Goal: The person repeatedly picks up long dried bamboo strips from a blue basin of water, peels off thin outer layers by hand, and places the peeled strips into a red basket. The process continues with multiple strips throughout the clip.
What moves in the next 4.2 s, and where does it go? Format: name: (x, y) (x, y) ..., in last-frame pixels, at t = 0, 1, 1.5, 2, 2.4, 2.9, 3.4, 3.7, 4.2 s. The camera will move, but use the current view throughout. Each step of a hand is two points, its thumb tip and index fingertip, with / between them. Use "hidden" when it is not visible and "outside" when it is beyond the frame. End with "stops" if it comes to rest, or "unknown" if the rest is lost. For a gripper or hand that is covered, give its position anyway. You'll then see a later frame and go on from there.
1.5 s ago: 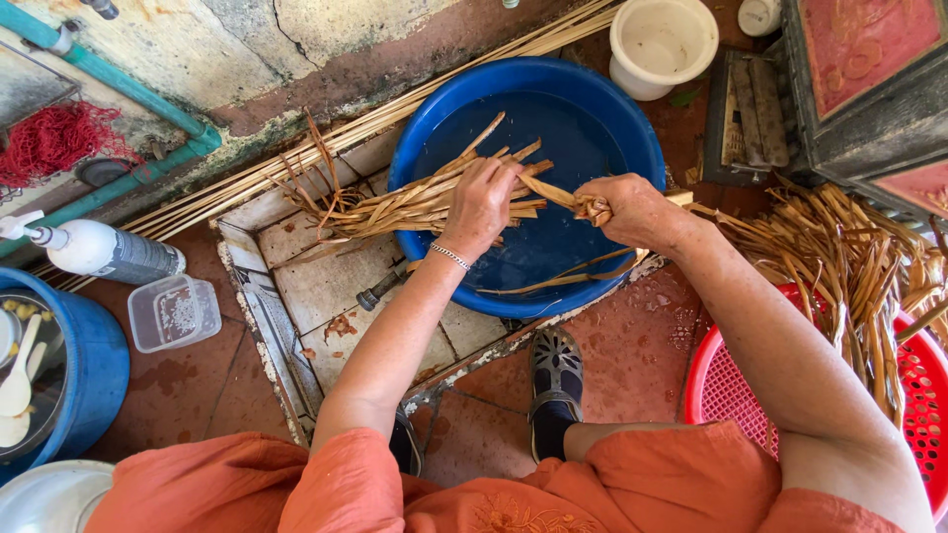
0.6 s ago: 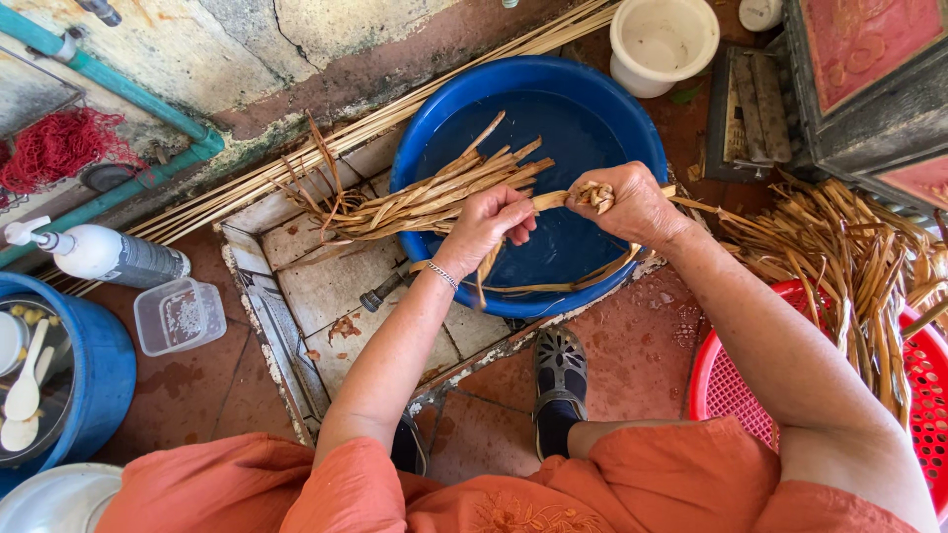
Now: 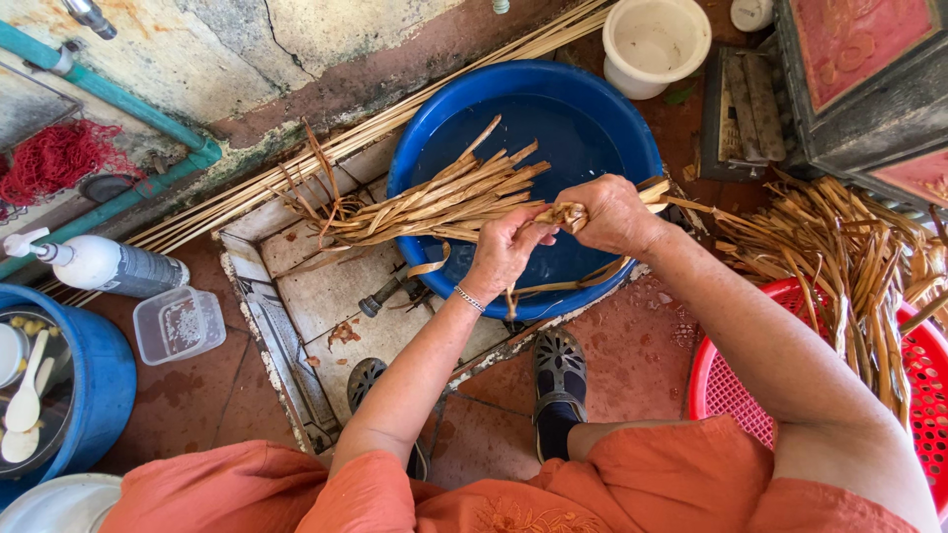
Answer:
bunch of tan dried strips: (600, 230) (588, 200) (668, 172) (750, 155) (685, 148) (622, 196) (597, 230) (599, 219) (593, 225)
left hand: (548, 227)/(552, 208) (553, 223)/(553, 234) (594, 262)/(586, 273) (525, 294)/(521, 299) (461, 245)/(463, 234) (508, 218)/(514, 201) (503, 206)/(512, 172) (511, 213)/(511, 214) (506, 196)/(498, 179)
right hand: (567, 215)/(561, 215) (585, 131)/(581, 138) (738, 70)/(727, 71) (796, 72)/(791, 77) (714, 62)/(711, 68) (591, 165)/(583, 148) (582, 224)/(560, 200) (581, 203)/(569, 193) (554, 210)/(558, 202)

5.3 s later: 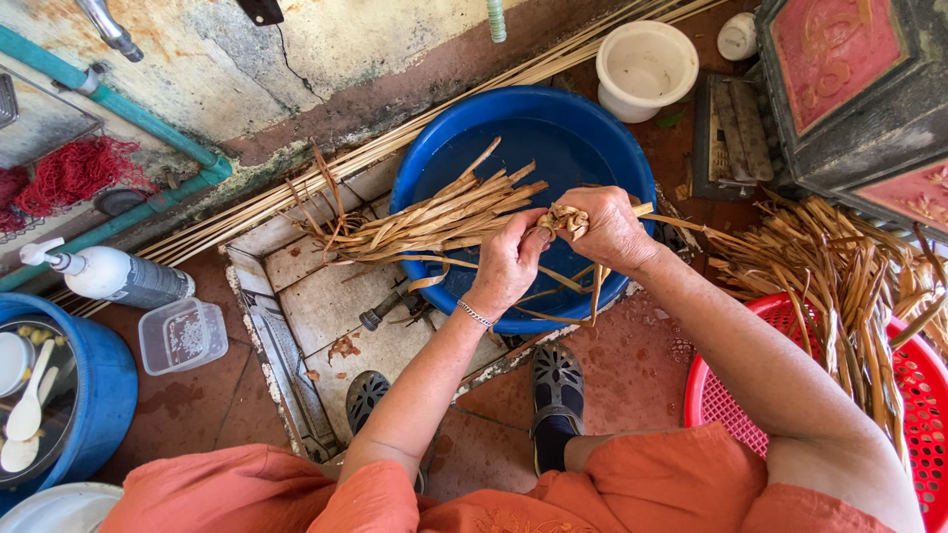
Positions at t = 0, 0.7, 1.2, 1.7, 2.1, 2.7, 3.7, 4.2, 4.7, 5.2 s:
bunch of tan dried strips: (578, 237) (577, 223) (605, 199) (673, 178) (719, 174) (614, 153) (546, 254) (543, 269) (662, 318) (869, 404)
tied bundle of dried strips: (430, 222) (430, 222) (430, 222) (430, 222) (430, 222) (430, 222) (431, 223) (439, 207) (458, 199) (499, 215)
left hand: (546, 229)/(546, 215) (551, 210)/(560, 209) (570, 231)/(573, 252) (571, 285)/(567, 312) (539, 313)/(536, 335) (478, 278)/(472, 227) (476, 274)/(471, 244) (474, 254)/(473, 245) (478, 224)/(478, 223) (475, 213)/(475, 201)
right hand: (555, 228)/(557, 219) (563, 165)/(557, 161) (619, 112)/(617, 117) (753, 91)/(742, 88) (852, 71)/(836, 72) (593, 103)/(597, 88) (524, 268)/(523, 258) (531, 242)/(540, 236) unknown

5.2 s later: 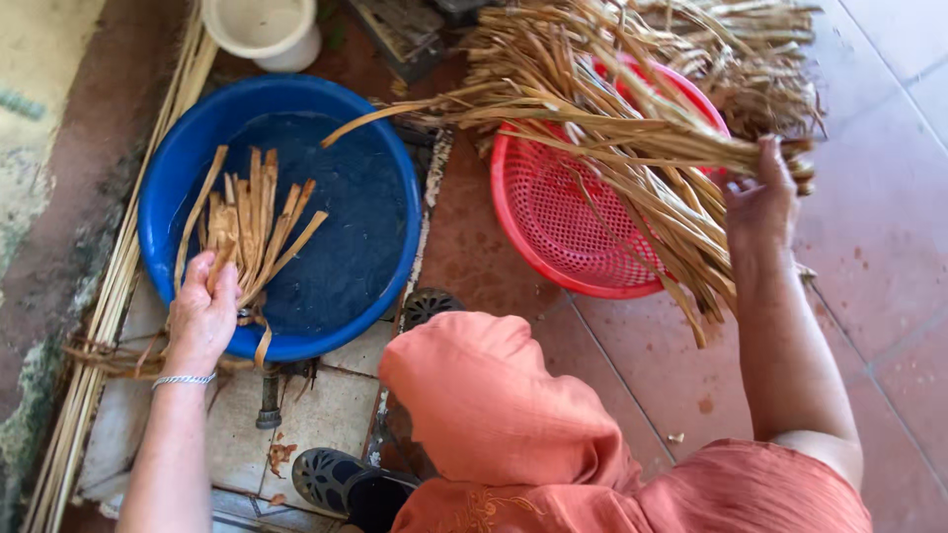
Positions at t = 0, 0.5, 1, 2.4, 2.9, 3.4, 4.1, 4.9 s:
bunch of tan dried strips: (622, 136) (677, 201) (635, 192) hidden hidden hidden hidden hidden
tied bundle of dried strips: (234, 259) (286, 223) (250, 241) outside stops
small bunch of long tan strips: hidden hidden hidden (262, 208) (259, 217) (259, 213) (237, 200) (275, 203)
left hand: (229, 270)/(222, 259) (278, 264)/(280, 253) (292, 257)/(292, 239) (246, 230)/(242, 226) (240, 232)/(231, 237) (260, 219)/(266, 204) (238, 197)/(242, 193) (244, 196)/(270, 194)
right hand: (777, 137)/(764, 131) (793, 243)/(803, 242) (827, 245)/(845, 240) (287, 188)/(276, 184) (278, 202)/(284, 205) (266, 201)/(273, 204) (248, 200)/(249, 198) (199, 142)/(195, 131)

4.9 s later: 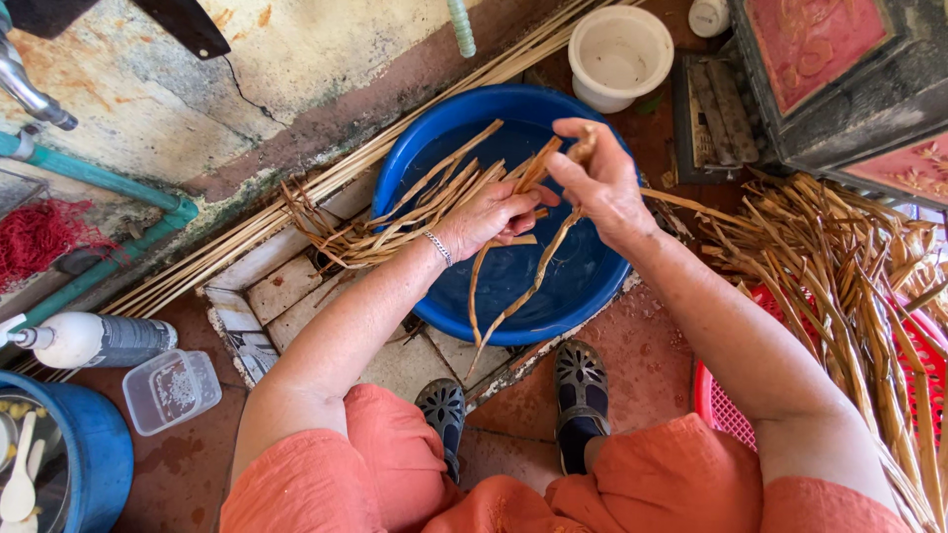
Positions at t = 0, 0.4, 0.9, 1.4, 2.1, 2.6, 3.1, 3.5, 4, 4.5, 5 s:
small bunch of long tan strips: (560, 222) (560, 189) (623, 174) (641, 196) (591, 215) (599, 204) (620, 222) (632, 214) (561, 220) (548, 217) (553, 221)
left hand: (537, 197)/(549, 206) (540, 203)/(546, 200) (549, 230)/(540, 261) (492, 291)/(492, 301) (582, 205)/(577, 221) (551, 234)/(550, 258) (560, 258)/(560, 283) (519, 270)/(520, 243) (504, 221)/(502, 203) (518, 224)/(515, 228) (531, 222)/(524, 224)
right hand: (565, 148)/(562, 135) (605, 114)/(590, 129) (715, 73)/(702, 90) (787, 88)/(770, 102) (634, 106)/(616, 136) (696, 98)/(675, 115) (755, 114)/(728, 126) (647, 140)/(664, 128) (556, 228)/(553, 235) (551, 221)/(548, 212) (551, 222)/(553, 220)

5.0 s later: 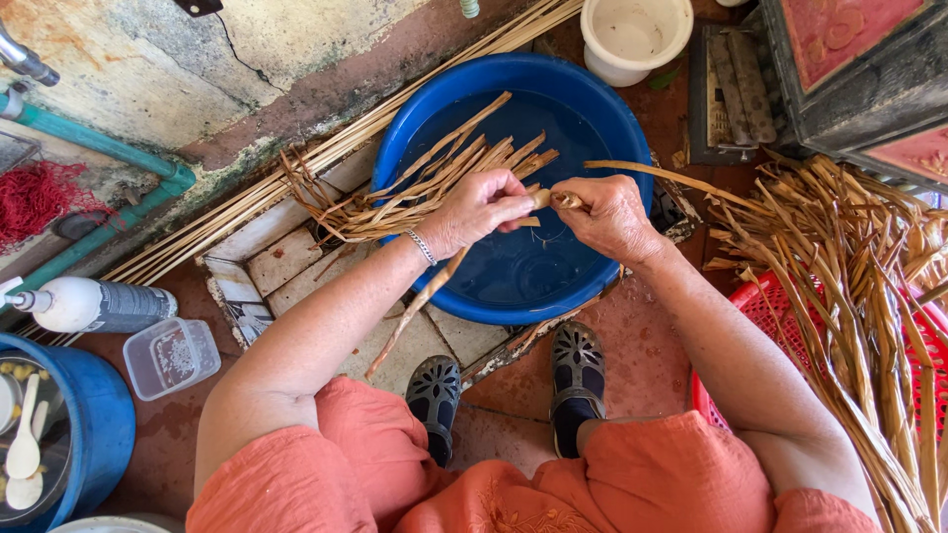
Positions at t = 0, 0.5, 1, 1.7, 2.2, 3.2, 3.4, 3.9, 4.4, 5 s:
small bunch of long tan strips: (554, 198) (551, 180) (621, 178) (672, 224) (652, 211) (623, 160) (601, 185) (580, 180) (572, 200) (544, 187)
left hand: (531, 199)/(524, 201) (537, 185)/(545, 165) (483, 184)/(494, 173) (488, 258)/(501, 248) (563, 191)/(564, 176) (503, 159)/(510, 151) (508, 158)/(523, 145) (522, 208)/(513, 191) (507, 203)/(504, 212) (525, 208)/(530, 168)
right hand: (552, 199)/(555, 197) (546, 183)/(550, 177) (672, 85)/(634, 111) (683, 147)/(671, 151) (623, 174)/(620, 162) (607, 152)/(590, 121) (600, 186)/(586, 168) (565, 184)/(559, 167) (559, 201)/(559, 193) (530, 193)/(533, 178)

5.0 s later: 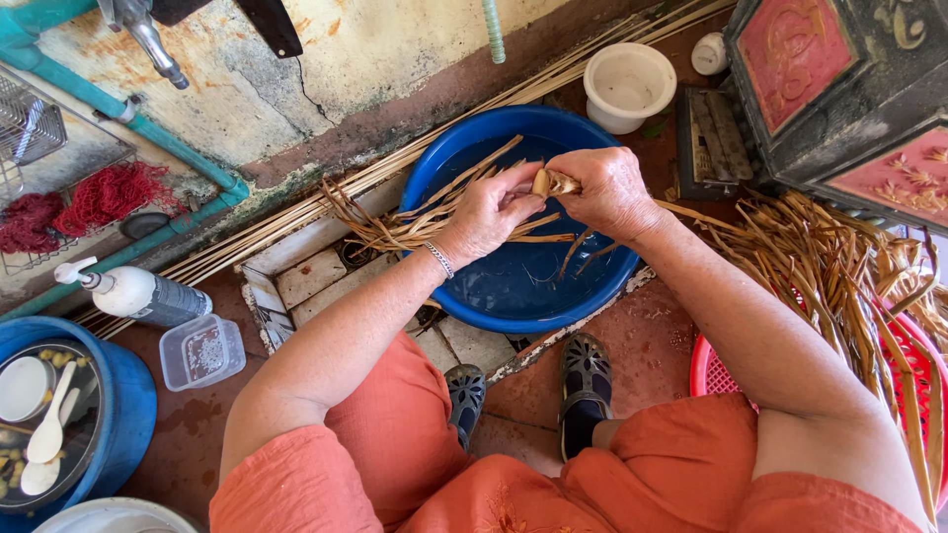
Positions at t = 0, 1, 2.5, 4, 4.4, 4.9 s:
small bunch of long tan strips: (557, 184) (564, 191) (655, 208) (640, 166) (661, 157) (689, 164)
left hand: (541, 203)/(546, 171) (532, 152)/(540, 139) (501, 231)/(507, 232) (587, 191)/(586, 216) (593, 195)/(591, 219) (594, 216)/(588, 242)
right hand: (546, 187)/(549, 173) (559, 122)/(553, 110) (635, 146)/(629, 144) (658, 93)/(646, 118) (710, 68)/(694, 93) (769, 68)/(749, 92)

